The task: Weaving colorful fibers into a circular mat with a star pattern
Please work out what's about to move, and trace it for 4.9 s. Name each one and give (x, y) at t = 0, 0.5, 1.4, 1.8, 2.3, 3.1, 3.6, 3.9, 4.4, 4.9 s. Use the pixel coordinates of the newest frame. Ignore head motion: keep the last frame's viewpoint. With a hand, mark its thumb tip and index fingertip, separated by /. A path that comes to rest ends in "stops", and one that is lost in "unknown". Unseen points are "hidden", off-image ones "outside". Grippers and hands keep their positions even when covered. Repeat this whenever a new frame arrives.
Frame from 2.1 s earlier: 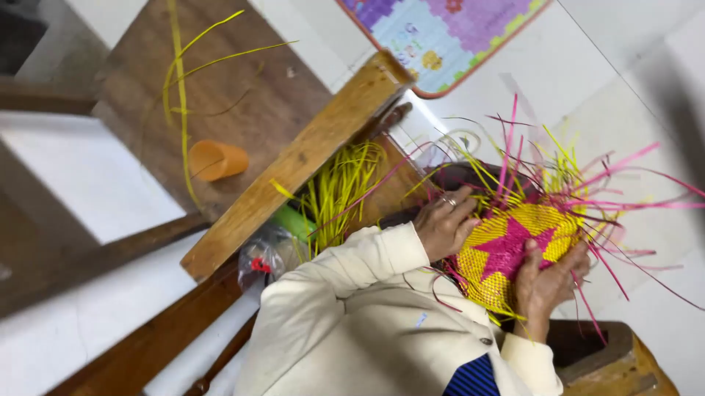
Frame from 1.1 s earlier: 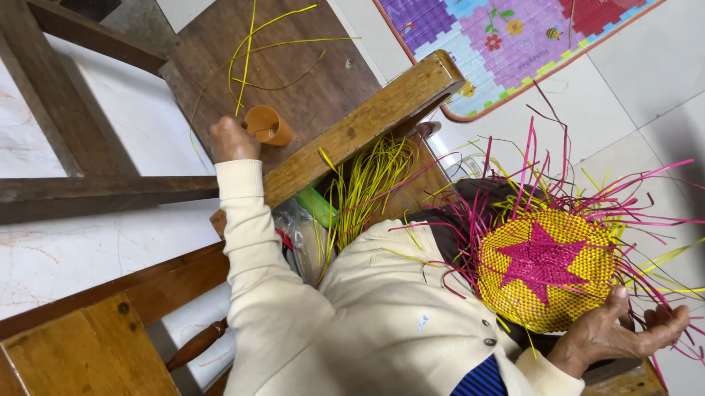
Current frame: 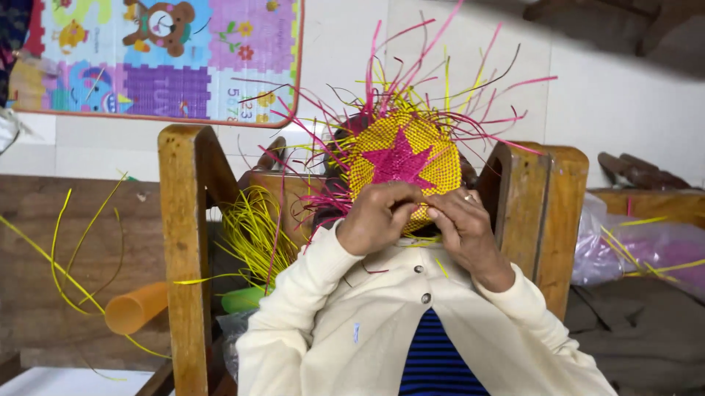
unfinished yellow star mat with loose fibers: (401, 165) (389, 164) (381, 152) stops
left hand: (415, 207)/(425, 200) (390, 197)/(384, 157) (403, 211)/(410, 188) (406, 209)/(410, 183) (407, 210)/(409, 183) (409, 208)/(408, 170) (411, 208)/(408, 169) (412, 207)/(409, 169) (411, 206)/(412, 171) (411, 205)/(414, 173)
right hand: (430, 208)/(422, 201) (422, 195)/(418, 192) (410, 158)/(403, 156) (414, 157)/(401, 155) (415, 157)/(414, 163) (429, 179)/(439, 177) (431, 154)/(433, 163) (432, 152)/(434, 162) (433, 152)/(435, 160) (436, 150)/(438, 157)

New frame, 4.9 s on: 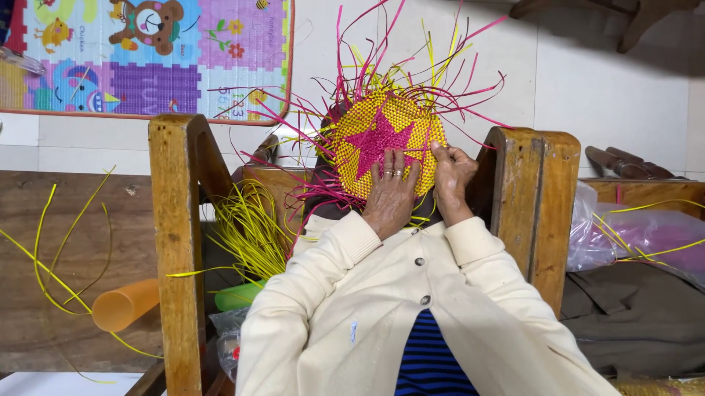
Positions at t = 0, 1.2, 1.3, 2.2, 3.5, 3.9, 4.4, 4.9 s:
short pink fiber strip: (413, 150) (420, 148) (419, 149) (420, 147) (395, 149) (426, 151) (393, 142) (425, 151)
left hand: (412, 197)/(415, 164) (416, 196)/(420, 162) (417, 195)/(421, 160) (417, 195)/(421, 162) (379, 141)/(381, 137) (406, 146)/(402, 145) (371, 131)/(367, 133) (408, 148)/(401, 149)

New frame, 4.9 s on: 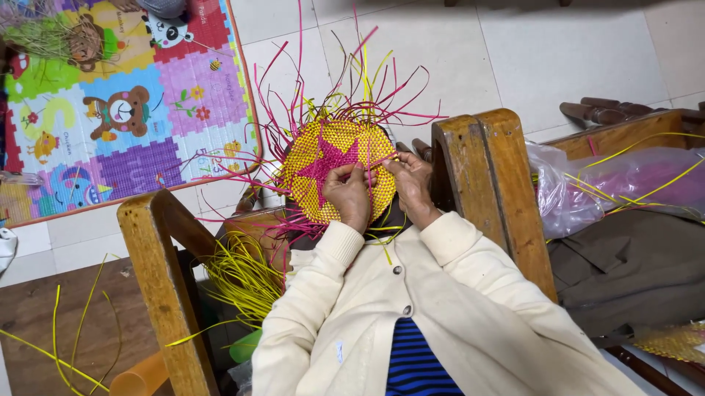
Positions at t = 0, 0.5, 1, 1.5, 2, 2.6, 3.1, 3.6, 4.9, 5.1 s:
left hand: (360, 163)/(354, 166) (359, 163)/(354, 165) (359, 181)/(336, 176) (392, 201)/(381, 177) (389, 207)/(376, 175) (391, 211)/(378, 174) (388, 211)/(377, 176) (388, 212)/(375, 175) stops

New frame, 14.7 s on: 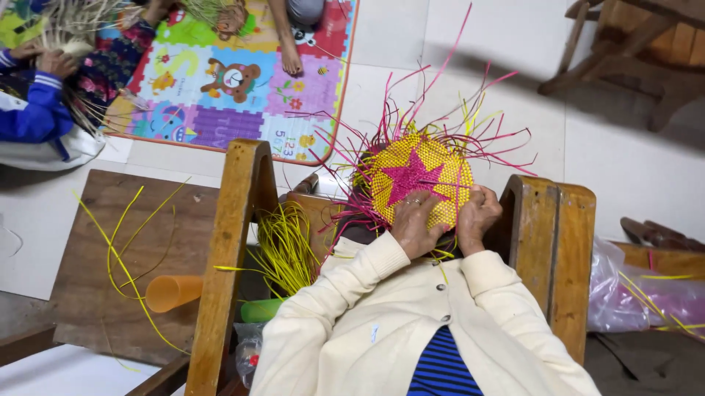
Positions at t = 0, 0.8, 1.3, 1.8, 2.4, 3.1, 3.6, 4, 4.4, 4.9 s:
short pink fiber strip: (452, 185) (514, 216) (520, 213) (515, 208) (517, 215) (524, 212) (509, 184) (533, 240) (580, 264) (571, 257)
finished round yellow mat with pink star: hidden hidden hidden hidden hidden hidden (676, 247) (570, 233) (580, 235) (551, 232)
left hand: (445, 227)/(440, 199) (505, 222)/(500, 232) (512, 218)/(508, 225) (507, 215)/(503, 223) (508, 221)/(505, 228) (513, 218)/(515, 228) (507, 201)/(508, 199) (539, 235)/(535, 225) (588, 266)/(590, 245) (515, 272)/(541, 271)
right hand: (477, 188)/(474, 186) (683, 267)/(677, 266) unknown

